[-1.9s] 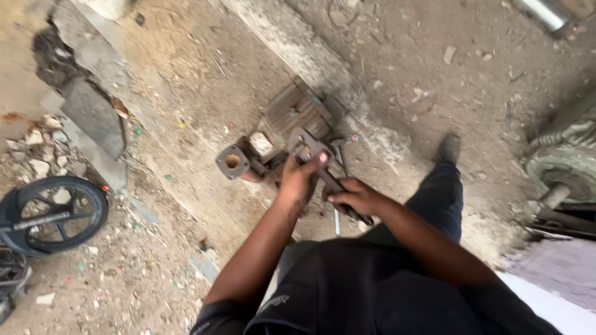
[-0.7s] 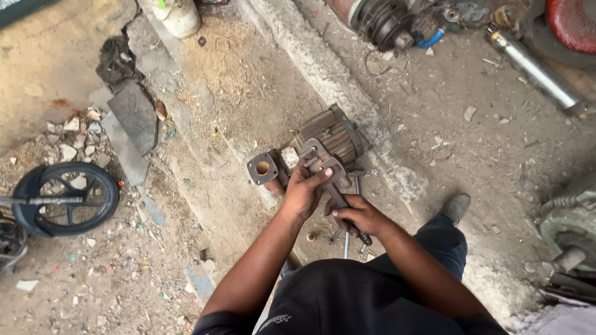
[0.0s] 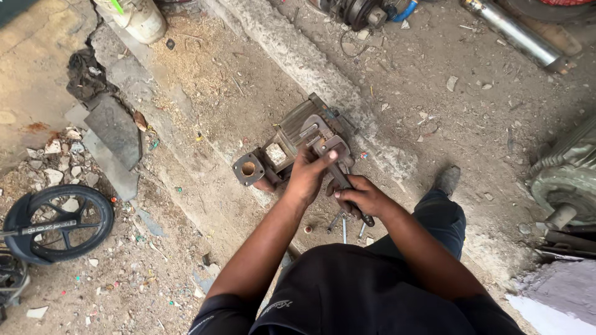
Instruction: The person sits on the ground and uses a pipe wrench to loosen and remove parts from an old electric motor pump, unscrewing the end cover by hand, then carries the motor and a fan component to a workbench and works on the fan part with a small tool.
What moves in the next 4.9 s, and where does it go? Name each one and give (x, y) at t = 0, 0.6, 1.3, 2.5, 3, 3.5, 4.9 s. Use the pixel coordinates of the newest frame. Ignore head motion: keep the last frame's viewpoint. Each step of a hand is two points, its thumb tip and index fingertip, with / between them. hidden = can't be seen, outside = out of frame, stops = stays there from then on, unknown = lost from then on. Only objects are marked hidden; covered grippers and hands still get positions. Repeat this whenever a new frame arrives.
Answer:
rusty pipe wrench: (335, 167) (335, 167) (339, 164) (349, 127) (349, 133) stops
left hand: (334, 155)/(324, 134) (336, 151)/(330, 136) (335, 152)/(323, 130) (322, 118)/(316, 119) (321, 119)/(316, 114) (302, 132)/(290, 125) (356, 125)/(348, 118)
right hand: (337, 194)/(330, 194) (339, 193)/(332, 193) (342, 191)/(335, 190) (363, 141)/(363, 134) (363, 152)/(364, 144) (353, 144)/(356, 146) (361, 151)/(360, 157)

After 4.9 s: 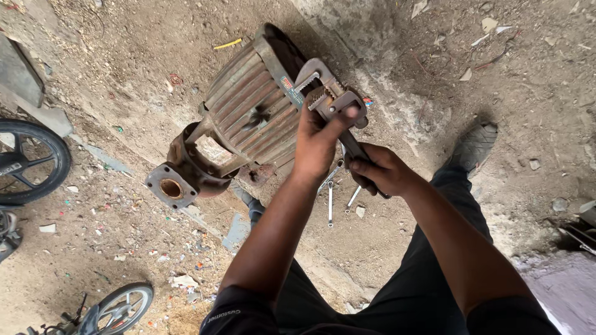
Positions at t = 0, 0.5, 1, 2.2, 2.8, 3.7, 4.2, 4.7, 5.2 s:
rusty pipe wrench: (343, 126) (362, 103) (334, 75) (340, 105) (350, 108) (360, 130) (362, 122) (331, 59) (344, 78)
left hand: (347, 117)/(332, 89) (264, 78)/(235, 54) (266, 75)/(240, 57) (260, 86)/(235, 64) (252, 71)/(235, 58) (367, 123)/(358, 96) (292, 107)/(261, 73) (264, 83)/(231, 64) (275, 77)/(229, 67)
right hand: (353, 161)/(351, 167) (368, 140)/(371, 142) (362, 109)/(368, 100) (344, 111)/(351, 109) (354, 145)/(354, 146) (362, 171)/(360, 176) (370, 165)/(369, 157) (359, 85)/(362, 80) (369, 114)/(372, 103)

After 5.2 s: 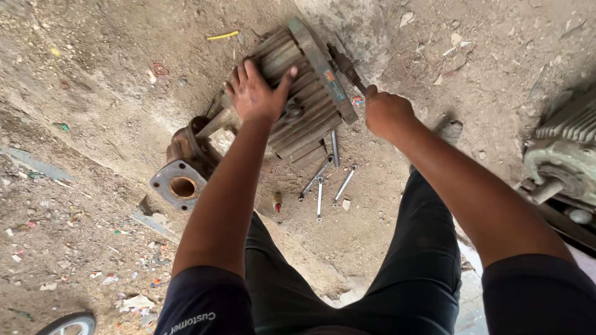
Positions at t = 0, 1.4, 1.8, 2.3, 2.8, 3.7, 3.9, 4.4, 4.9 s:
rusty pipe wrench: (352, 76) (349, 100) (353, 96) (353, 99) (346, 121) (312, 107) (324, 112) (344, 95) (344, 86)
left hand: (295, 71)/(243, 59) (294, 87)/(256, 65) (300, 92)/(260, 72) (302, 91)/(262, 73) (283, 108)/(240, 87) (269, 102)/(225, 79) (266, 97)/(229, 73) (286, 84)/(243, 66) (296, 81)/(255, 66)
right hand: (375, 110)/(377, 100) (363, 131)/(372, 134) (368, 125)/(378, 130) (367, 128)/(378, 132) (352, 140)/(360, 143) (322, 96)/(324, 94) (334, 124)/(341, 128) (363, 131)/(367, 130) (360, 113)/(363, 107)

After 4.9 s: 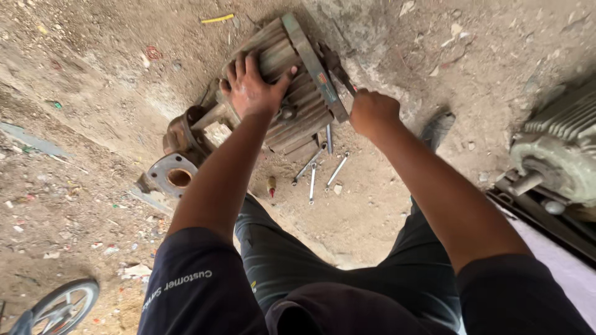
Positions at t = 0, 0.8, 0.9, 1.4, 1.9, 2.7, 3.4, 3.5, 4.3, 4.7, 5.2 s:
rusty pipe wrench: (343, 77) (325, 88) (326, 90) (330, 83) (340, 98) (329, 55) (324, 80) (325, 82) (337, 81) (321, 80) (334, 73)
old ribbed electric motor pump: (264, 98) (273, 90) (269, 93) (260, 102) (261, 98) (258, 99) (264, 93) (265, 98) (259, 100) (266, 98) (257, 100)
left hand: (294, 73)/(252, 54) (280, 91)/(239, 66) (276, 94)/(237, 72) (282, 83)/(241, 63) (281, 85)/(239, 65) (286, 72)/(239, 51) (277, 84)/(236, 61) (275, 84)/(234, 65) (285, 76)/(241, 57) (272, 84)/(229, 64) (287, 75)/(242, 54)
right hand: (357, 106)/(361, 100) (320, 77)/(323, 70) (326, 86)/(330, 84) (351, 118)/(355, 117) (342, 112)/(349, 103) (342, 81)/(350, 81) (328, 76)/(327, 68) (325, 77)/(326, 76) (349, 98)/(355, 88) (326, 81)/(324, 68) (352, 103)/(356, 88)

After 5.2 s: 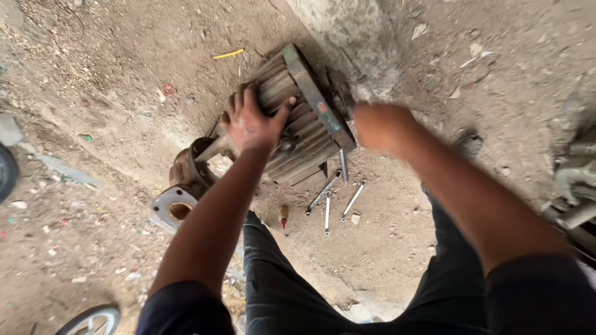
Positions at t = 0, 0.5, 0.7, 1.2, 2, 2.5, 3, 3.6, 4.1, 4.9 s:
rusty pipe wrench: (346, 99) (344, 77) (359, 107) (341, 107) (351, 75) (359, 111) (330, 103) (345, 87) (339, 78) (333, 101)
old ribbed electric motor pump: (265, 128) (268, 132) (266, 128) (273, 127) (269, 129) (269, 130) (281, 126) (272, 129) (269, 129) (273, 126)
left hand: (295, 103)/(251, 85) (306, 98)/(259, 79) (301, 99)/(258, 82) (285, 113)/(246, 92) (298, 102)/(256, 83) (299, 101)/(254, 83) (282, 115)/(245, 96) (295, 102)/(253, 86) (299, 102)/(256, 85) (283, 114)/(244, 96)
right hand: (366, 129)/(369, 112) (357, 95)/(364, 88) (380, 142)/(381, 125) (334, 100)/(337, 86) (347, 97)/(354, 87) (379, 144)/(383, 133) (328, 87)/(325, 82) (365, 112)/(369, 103) (358, 103)/(363, 97) (324, 73)/(321, 65)

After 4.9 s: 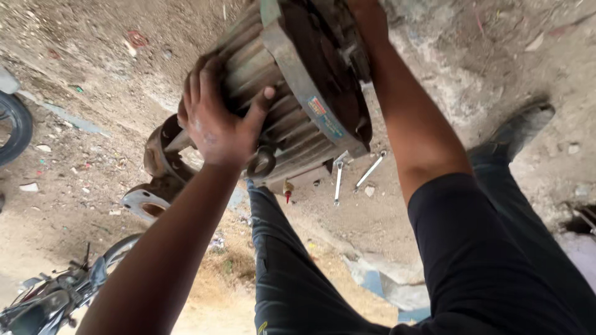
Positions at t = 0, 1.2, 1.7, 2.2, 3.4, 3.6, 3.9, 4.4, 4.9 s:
rusty pipe wrench: (355, 51) (401, 41) (386, 80) (359, 59) (405, 70) (401, 74) (391, 73) (355, 45) (386, 83)
left hand: (273, 88)/(218, 57) (300, 68)/(241, 35) (297, 74)/(231, 41) (277, 92)/(224, 59) (300, 70)/(243, 37) (299, 74)/(241, 41) (294, 76)/(237, 44) (277, 87)/(222, 55) (288, 73)/(230, 44)
right hand: (344, 8)/outside (407, 81)/(439, 83) (392, 111)/(403, 99) (344, 31)/(344, 20) (409, 112)/(431, 116) (404, 117)/(422, 103) (398, 115)/(411, 99) outside (389, 121)/(408, 103)

